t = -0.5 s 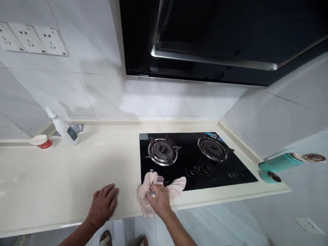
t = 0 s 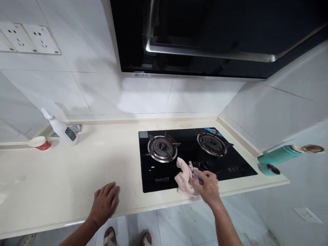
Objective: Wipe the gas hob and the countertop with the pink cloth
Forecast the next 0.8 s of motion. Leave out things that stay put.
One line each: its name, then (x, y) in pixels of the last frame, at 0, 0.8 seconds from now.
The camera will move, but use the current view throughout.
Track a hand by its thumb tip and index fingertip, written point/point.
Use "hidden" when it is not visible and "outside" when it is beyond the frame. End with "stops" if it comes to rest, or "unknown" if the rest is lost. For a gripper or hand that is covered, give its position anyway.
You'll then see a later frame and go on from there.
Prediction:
pink cloth: (187, 180) (124, 185)
left hand: (115, 196)/(119, 188) (106, 195)/(110, 185)
right hand: (192, 177)/(195, 172) (116, 190)/(117, 180)

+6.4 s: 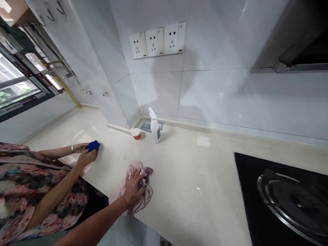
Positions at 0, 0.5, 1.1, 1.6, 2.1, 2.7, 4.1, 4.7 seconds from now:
pink cloth: (134, 186) (191, 188) outside (207, 235) (205, 227) (214, 212) (233, 192) outside
left hand: (140, 190)/(145, 176) (211, 208)/(213, 196) outside/(201, 240) (190, 220)/(200, 217) (160, 213)/(163, 212) (172, 204)/(177, 199) unknown

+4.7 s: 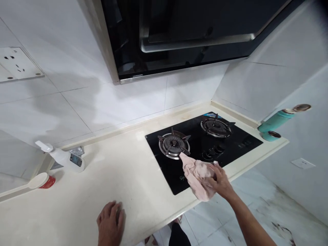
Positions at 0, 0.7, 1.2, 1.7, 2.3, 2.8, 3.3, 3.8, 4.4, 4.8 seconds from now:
pink cloth: (199, 178) (133, 218) (163, 201) (163, 196) (144, 158) (103, 160) (127, 197) (111, 225) (133, 242) (203, 194)
left hand: (120, 212)/(120, 206) (118, 213)/(119, 205) (121, 225)/(125, 219) (106, 229)/(107, 222) (109, 226)/(108, 219) (108, 230)/(104, 218) (123, 236)/(120, 218) (106, 245)/(101, 229) outside/(120, 238) (165, 232)/(165, 221)
right hand: (207, 176)/(205, 166) outside/(131, 239) (168, 197)/(163, 188) (169, 197)/(168, 186) (142, 162)/(142, 154) (102, 169)/(100, 162) (131, 205)/(124, 198) outside/(105, 233) outside/(140, 245) (216, 202)/(205, 193)

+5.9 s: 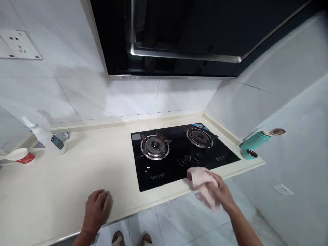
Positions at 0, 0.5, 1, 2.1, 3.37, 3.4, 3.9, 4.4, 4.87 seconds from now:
pink cloth: (202, 182) (163, 210) (184, 224) (207, 176) (172, 160) (172, 159) (203, 170) (215, 159) (220, 146)
left hand: (108, 198)/(108, 194) (108, 197)/(108, 193) (118, 199)/(118, 192) (152, 201)/(155, 188) (149, 200)/(151, 189) (149, 200)/(151, 189) unknown
right hand: (207, 181)/(205, 173) (171, 216)/(165, 208) (186, 210)/(182, 212) (210, 186)/(208, 174) (167, 157)/(169, 152) (167, 158)/(169, 153) (202, 168)/(204, 165) (214, 154)/(215, 149) (220, 139)/(221, 136)

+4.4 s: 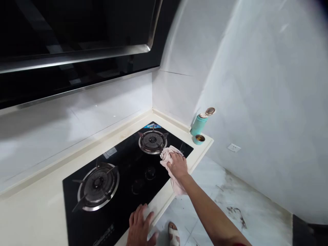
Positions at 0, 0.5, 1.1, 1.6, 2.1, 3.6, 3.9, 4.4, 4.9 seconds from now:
pink cloth: (173, 165) (176, 145) (184, 175) (181, 146) (171, 165) (177, 220) (206, 174) (173, 232) outside
left hand: (152, 229)/(151, 214) (154, 219)/(156, 207) (154, 219)/(155, 206) (155, 220)/(156, 207) (159, 216)/(157, 205) (162, 221)/(157, 203) (160, 219)/(157, 204) (162, 220)/(157, 202) outside
right hand: (170, 161)/(170, 154) (173, 138)/(173, 133) (181, 171)/(178, 165) (178, 135)/(180, 130) (167, 178)/(165, 167) (177, 196)/(175, 196) (208, 164)/(208, 162) unknown

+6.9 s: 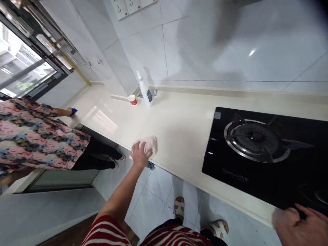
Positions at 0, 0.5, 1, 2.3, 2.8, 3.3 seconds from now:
pink cloth: (147, 147) (207, 190) (161, 143) (234, 163) (227, 197) (285, 193)
left hand: (151, 152)/(147, 144) (212, 208)/(207, 191) (163, 145)/(158, 136) (259, 187)/(264, 173) (231, 218)/(240, 207) (257, 168)/(255, 155)

